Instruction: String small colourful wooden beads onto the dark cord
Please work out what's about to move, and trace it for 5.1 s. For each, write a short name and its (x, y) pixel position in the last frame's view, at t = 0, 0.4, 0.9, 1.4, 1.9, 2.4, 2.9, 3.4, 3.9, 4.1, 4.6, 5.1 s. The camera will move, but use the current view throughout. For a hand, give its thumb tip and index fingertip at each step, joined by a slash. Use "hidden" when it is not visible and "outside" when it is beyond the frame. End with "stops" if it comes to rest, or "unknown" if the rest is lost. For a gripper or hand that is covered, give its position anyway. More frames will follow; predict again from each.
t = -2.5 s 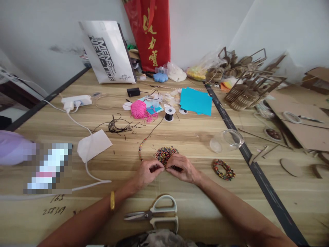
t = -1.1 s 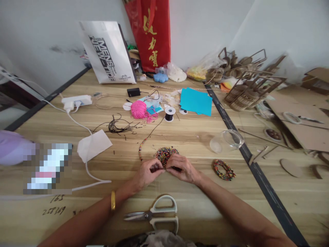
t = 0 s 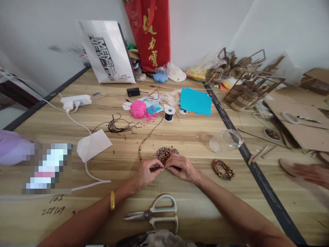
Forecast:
dark cord strung with colourful beads: (140, 156) (140, 157) (140, 157) (140, 157) (140, 157) (141, 156) (140, 156) (140, 156) (147, 168) (142, 165) (141, 164) (146, 165)
left hand: (163, 169)/(163, 170) (163, 169)/(163, 170) (163, 170)/(164, 171) (163, 169)/(164, 167) (162, 169)/(163, 169) (160, 168)/(164, 169) (161, 168)/(162, 171) (158, 169)/(159, 172) (151, 155)/(152, 155) (140, 146)/(146, 145) (139, 148)/(145, 147) (152, 171)/(152, 169)

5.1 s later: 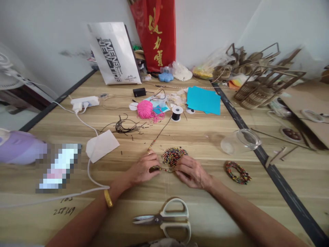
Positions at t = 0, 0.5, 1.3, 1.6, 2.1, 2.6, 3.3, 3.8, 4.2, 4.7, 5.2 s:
dark cord strung with colourful beads: (154, 167) (156, 171) (158, 173) (158, 172) (157, 172) (157, 172) (149, 151) stops

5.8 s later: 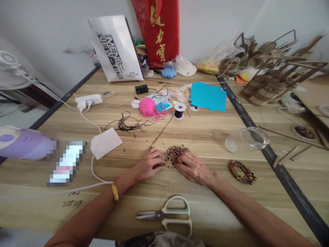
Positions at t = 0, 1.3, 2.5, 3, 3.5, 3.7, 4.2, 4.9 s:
dark cord strung with colourful beads: (152, 149) (152, 148) (152, 148) (152, 148) (155, 163) stops
left hand: (164, 167)/(166, 165) (163, 166)/(163, 167) (163, 164)/(163, 165) (162, 165)/(164, 165) (158, 164)/(157, 166) (157, 163)/(157, 166) (162, 166)/(162, 167) (164, 164)/(164, 167)
right hand: (179, 167)/(178, 170) (178, 164)/(179, 166) (179, 164)/(179, 166) (178, 164)/(178, 166) (179, 163)/(179, 166) (179, 164)/(178, 166) (179, 164)/(180, 166) (167, 166)/(166, 166)

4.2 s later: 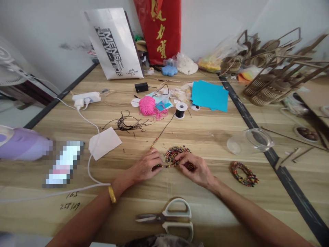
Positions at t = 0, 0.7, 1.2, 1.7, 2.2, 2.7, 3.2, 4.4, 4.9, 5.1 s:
dark cord strung with colourful beads: (158, 165) (157, 164) (156, 162) (158, 162) (159, 162) (158, 161) (158, 161) (156, 158) stops
right hand: (180, 166)/(181, 168) (167, 168)/(167, 168) (167, 166)/(168, 169) (167, 166)/(168, 169) (166, 166)/(166, 166) (166, 165)/(166, 166) (167, 165)/(167, 167) (166, 166)/(166, 167) (166, 165)/(167, 167) (166, 166)/(165, 166)

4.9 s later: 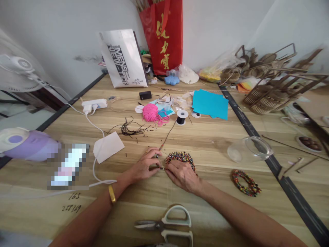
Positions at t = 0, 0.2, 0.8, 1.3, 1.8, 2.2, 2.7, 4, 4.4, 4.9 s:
dark cord strung with colourful beads: (157, 162) (158, 161) (158, 160) (158, 159) (159, 158) (159, 158) (159, 159) (160, 158) stops
left hand: (159, 168)/(160, 170) (161, 170)/(162, 171) (160, 170)/(161, 171) (158, 166)/(159, 169) (158, 169)/(160, 172) (157, 163)/(159, 166) (158, 165)/(160, 166) (158, 161)/(162, 162) (160, 163)/(165, 164) (159, 160)/(164, 159)

